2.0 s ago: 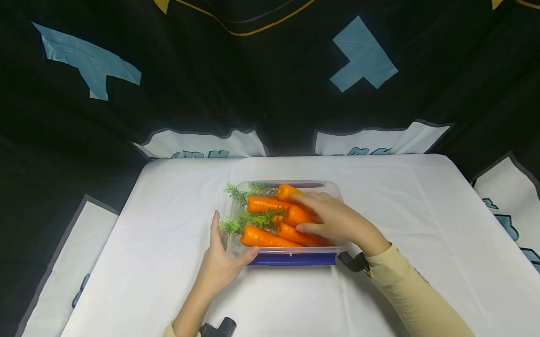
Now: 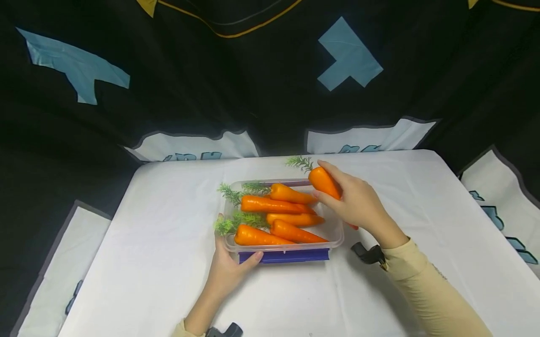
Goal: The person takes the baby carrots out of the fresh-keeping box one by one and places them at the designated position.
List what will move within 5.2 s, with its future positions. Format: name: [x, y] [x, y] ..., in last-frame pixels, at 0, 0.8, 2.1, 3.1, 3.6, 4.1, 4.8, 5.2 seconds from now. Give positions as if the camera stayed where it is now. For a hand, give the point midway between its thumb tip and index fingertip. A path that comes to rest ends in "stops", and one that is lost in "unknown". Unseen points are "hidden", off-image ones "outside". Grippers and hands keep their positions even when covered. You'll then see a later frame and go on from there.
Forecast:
orange carrot with green top: [327, 186] [353, 178] [351, 184] [352, 187] [347, 193] stops
right hand: [309, 177] [338, 167] [339, 177] [342, 176] [324, 167] [293, 182] [252, 213] [246, 223]

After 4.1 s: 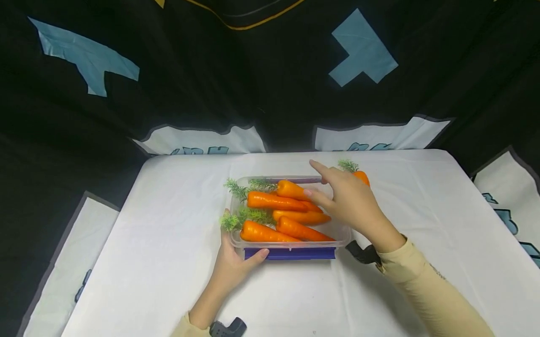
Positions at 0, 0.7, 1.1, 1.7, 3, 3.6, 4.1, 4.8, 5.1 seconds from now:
orange carrot with green top: [267, 234] [267, 234] [267, 234] [257, 233] [263, 232] [284, 215] [349, 175] [386, 177] [387, 182]
right hand: [301, 179] [259, 209] [252, 219] [252, 224] [251, 230] [273, 208] [337, 168] [377, 170] [379, 176]

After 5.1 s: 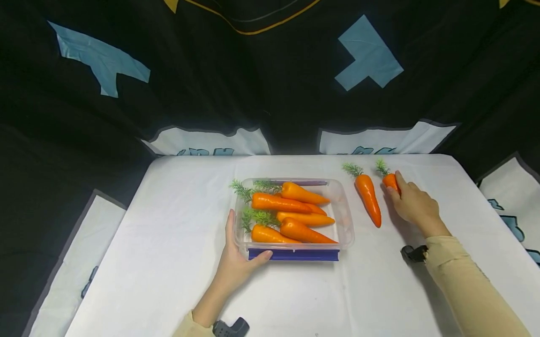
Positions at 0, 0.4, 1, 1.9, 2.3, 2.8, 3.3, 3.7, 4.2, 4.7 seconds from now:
orange carrot with green top: [391, 185] [392, 188] [395, 200] stops
orange carrot with green top: [280, 203] [280, 203] [280, 203] [280, 203] [280, 203] [265, 203] [265, 204] [267, 203] [297, 176] [399, 158]
right hand: [384, 180] [384, 183] [386, 180] [295, 168] [262, 189] [254, 201] [252, 205] [254, 205] [285, 174] [382, 150]

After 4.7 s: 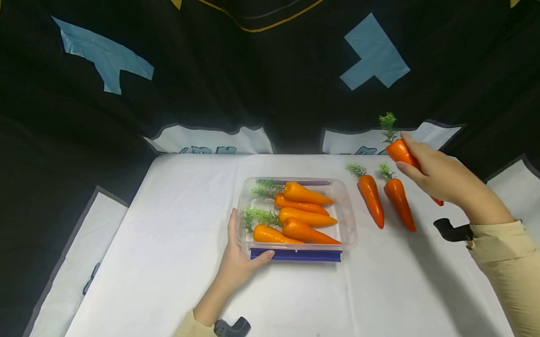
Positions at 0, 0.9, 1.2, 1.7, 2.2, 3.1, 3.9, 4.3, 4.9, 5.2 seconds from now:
orange carrot with green top: [408, 159] [435, 190] [429, 196] [422, 200] [418, 203] stops
right hand: [387, 150] [420, 174] [414, 180] [408, 185] [412, 186] [329, 169] [298, 189] [294, 193] stops

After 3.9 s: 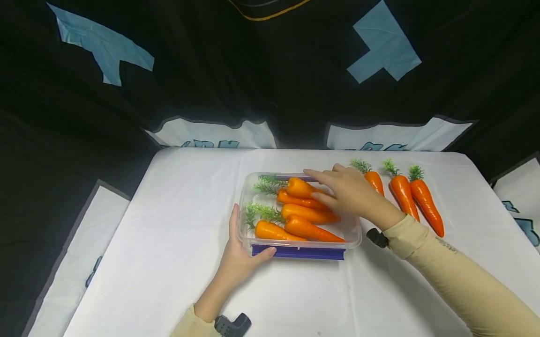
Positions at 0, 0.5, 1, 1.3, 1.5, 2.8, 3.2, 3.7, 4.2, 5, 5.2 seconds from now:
stubby light-orange carrot: [304, 189] [303, 189] [300, 190] [300, 190] [300, 189] [324, 162] [358, 154] [441, 159] [475, 194] [455, 201] [455, 202]
right hand: [301, 185] [297, 189] [292, 190] [294, 187] [296, 186] [315, 159] [351, 149] [435, 153] [471, 186] [448, 194] [448, 196]

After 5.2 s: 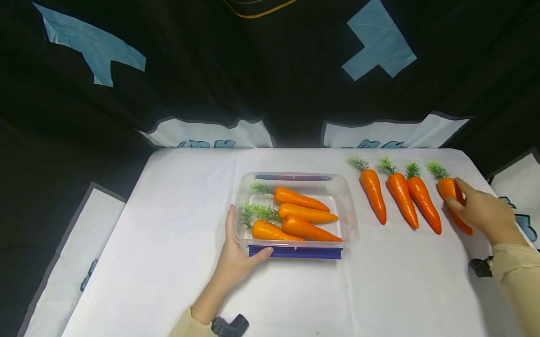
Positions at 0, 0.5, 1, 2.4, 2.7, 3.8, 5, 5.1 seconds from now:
stubby light-orange carrot: [452, 198] [466, 202] hidden [459, 204] stops
orange carrot with green top: [307, 229] [307, 229] [307, 229] [299, 226] [300, 226] [301, 213] [383, 210] [389, 219]
right hand: [446, 192] [445, 180] [392, 163] [291, 222] [291, 225] [289, 211] [371, 200] [376, 208]

